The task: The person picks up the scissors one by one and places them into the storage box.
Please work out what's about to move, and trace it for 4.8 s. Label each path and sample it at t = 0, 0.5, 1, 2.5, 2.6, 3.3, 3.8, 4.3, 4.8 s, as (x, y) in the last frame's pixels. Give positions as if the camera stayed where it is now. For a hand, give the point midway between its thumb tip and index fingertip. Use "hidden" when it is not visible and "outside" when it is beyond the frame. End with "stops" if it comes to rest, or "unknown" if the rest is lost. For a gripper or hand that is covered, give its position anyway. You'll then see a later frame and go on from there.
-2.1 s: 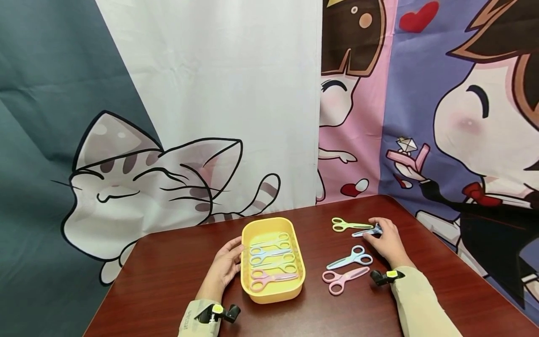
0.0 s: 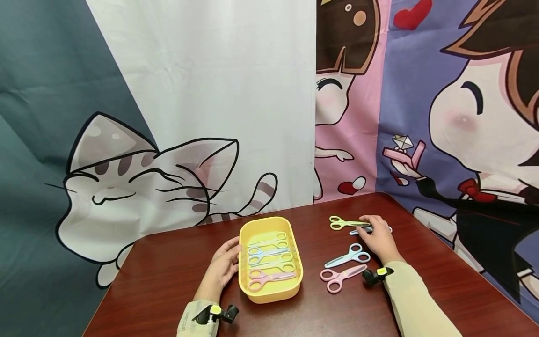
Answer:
right hand: (361, 225) (364, 225) (364, 227) (360, 236) (359, 236) (358, 238) (363, 237) stops

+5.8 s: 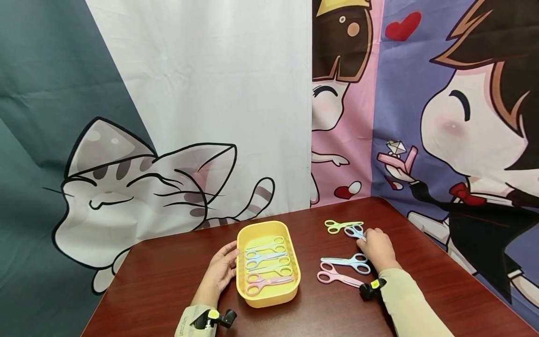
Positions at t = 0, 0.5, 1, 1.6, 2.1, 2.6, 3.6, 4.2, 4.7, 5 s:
light blue scissors: (360, 235) (322, 214) (268, 226) (258, 243) (259, 246) stops
light green scissors: (342, 226) (342, 226) (342, 226) (342, 226) (342, 226) (342, 226) (342, 226) (341, 223) (340, 224) (331, 226)
right hand: (364, 242) (325, 220) (271, 229) (258, 244) (264, 249) (261, 248) (298, 221) (328, 223) (329, 232) (323, 236)

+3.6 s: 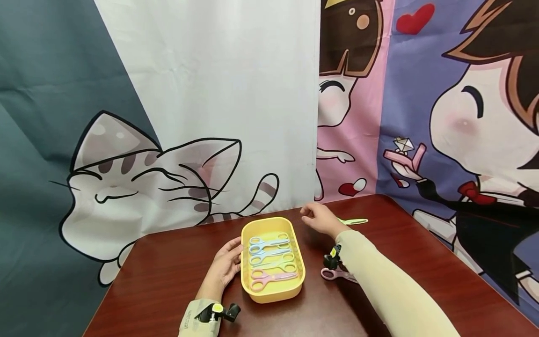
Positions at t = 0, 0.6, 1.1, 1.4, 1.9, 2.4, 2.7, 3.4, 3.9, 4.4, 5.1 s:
light green scissors: (350, 222) (346, 220) (344, 221) (336, 224) (319, 230) (315, 231) (319, 224) (312, 219) (278, 222) (269, 248) (271, 254)
right hand: (302, 218) (333, 220) (333, 229) (327, 233) (313, 239) (312, 232) (313, 235) (310, 230) (282, 231) (277, 254) (277, 261)

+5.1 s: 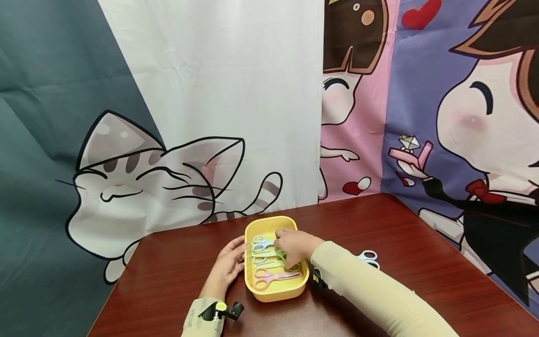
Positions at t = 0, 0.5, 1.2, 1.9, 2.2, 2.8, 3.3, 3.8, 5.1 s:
light blue scissors: (363, 258) (363, 258) (363, 258) (363, 258) (363, 258) (344, 259) (346, 252) (356, 240) (336, 238)
right hand: (281, 260) (281, 258) (278, 254) (292, 225) (317, 232) (346, 253) (347, 251) (354, 244) (337, 245)

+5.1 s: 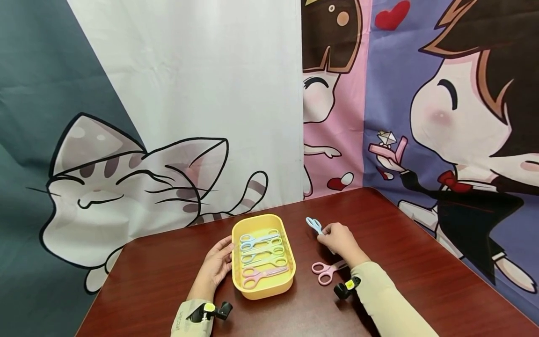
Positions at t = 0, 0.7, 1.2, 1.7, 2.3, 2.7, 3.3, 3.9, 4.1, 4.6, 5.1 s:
light blue scissors: (320, 233) (277, 221) (253, 250) (258, 260) stops
pink scissors: (331, 270) (331, 270) (331, 270) (331, 270) (331, 270) (331, 270) (331, 270) (329, 272) (327, 271) (310, 248) (303, 240)
right hand: (322, 240) (279, 226) (259, 252) (266, 262) (265, 262) (275, 239) (312, 248) (316, 275) (314, 275) (299, 250) (294, 238)

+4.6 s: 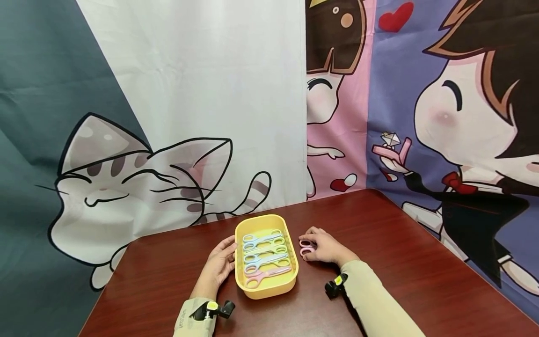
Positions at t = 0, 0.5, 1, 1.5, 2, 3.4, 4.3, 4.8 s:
pink scissors: (312, 247) (306, 238) (313, 238) (314, 239) (314, 242) (284, 232) (271, 267) (270, 272)
right hand: (301, 250) (297, 239) (319, 230) (320, 236) (309, 243) (274, 239) (263, 274) (264, 277)

